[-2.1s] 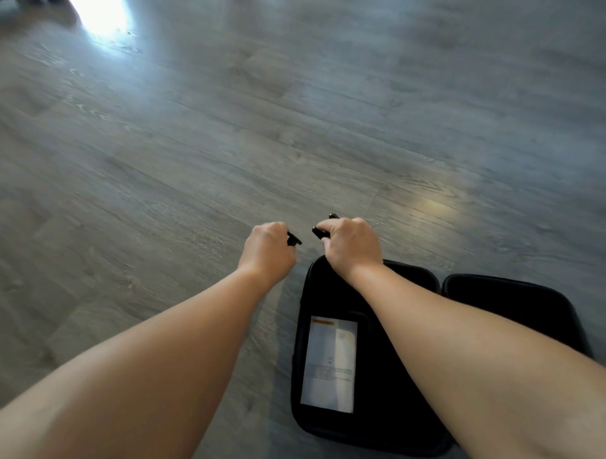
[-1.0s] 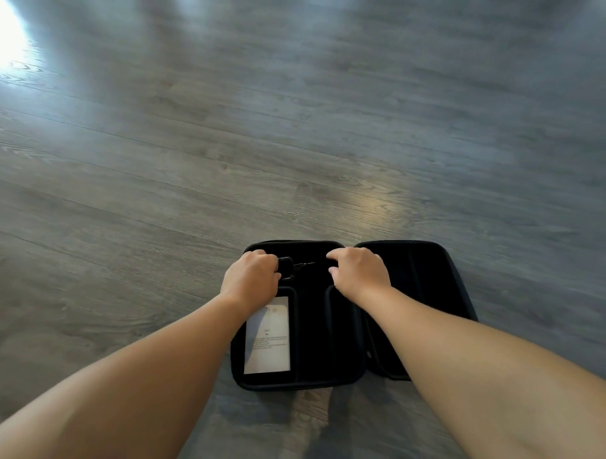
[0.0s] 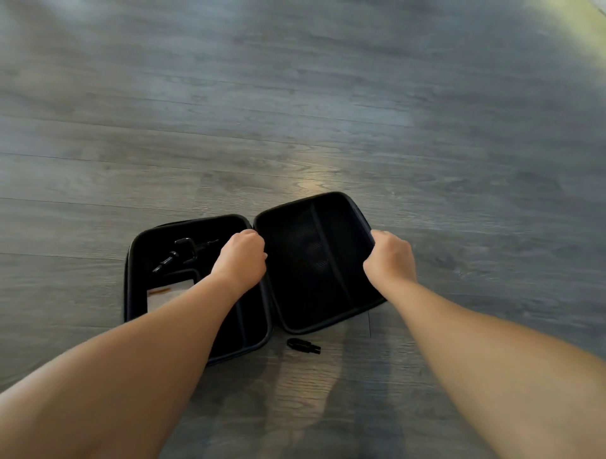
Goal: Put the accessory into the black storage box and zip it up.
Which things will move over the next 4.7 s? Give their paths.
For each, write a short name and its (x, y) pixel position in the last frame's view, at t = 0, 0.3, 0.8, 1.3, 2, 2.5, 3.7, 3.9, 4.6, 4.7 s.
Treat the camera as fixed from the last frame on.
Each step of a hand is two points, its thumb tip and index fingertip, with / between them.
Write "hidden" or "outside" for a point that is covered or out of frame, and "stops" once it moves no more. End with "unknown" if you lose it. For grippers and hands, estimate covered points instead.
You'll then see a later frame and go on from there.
grey and black DRAX storage case: (213, 287) (192, 280) (159, 294) (186, 263) (185, 230) (190, 230) (190, 231) stops
black oblong accessory: (304, 346) (304, 346) (304, 346) (304, 346) (304, 346) (299, 360) (307, 315) (257, 290) (224, 272) (227, 277)
left hand: (263, 252)/(256, 252) (247, 246)/(236, 250) (171, 239)/(174, 240) (159, 263)/(146, 278) (182, 279)/(177, 280) (212, 275)/(212, 280) (198, 287)/(199, 281) (190, 291)/(197, 265) (170, 304)/(162, 312) (157, 316)/(149, 321)
right hand: (385, 256)/(372, 252) (346, 202)/(333, 188) (168, 193)/(156, 202) (179, 179)/(147, 175) (255, 254)/(266, 236) (278, 351)/(291, 330) (313, 319)/(307, 316) (258, 298)/(257, 289) (245, 269)/(247, 271) (258, 267)/(260, 266)

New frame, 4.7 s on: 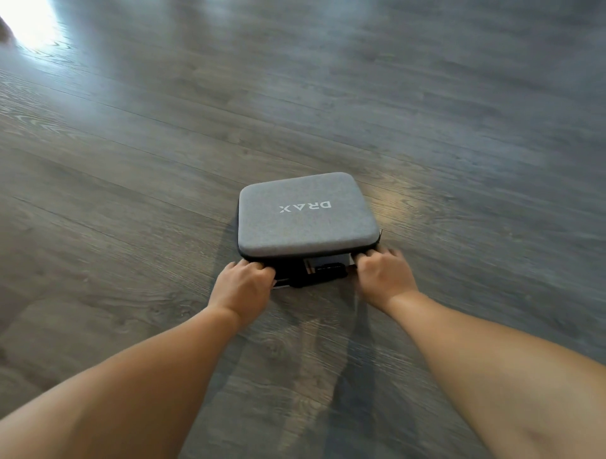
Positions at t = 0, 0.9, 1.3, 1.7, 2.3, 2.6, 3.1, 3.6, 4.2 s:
grey and black DRAX storage case: (308, 223) (306, 227) (312, 217) (355, 175) hidden hidden hidden hidden hidden
left hand: (268, 285)/(262, 287) (278, 259)/(245, 238) (278, 240)/(254, 222) (315, 190)/(302, 181) unknown
right hand: (361, 270)/(360, 269) (343, 251)/(359, 222) (349, 238)/(363, 215) (398, 199)/(412, 181) unknown

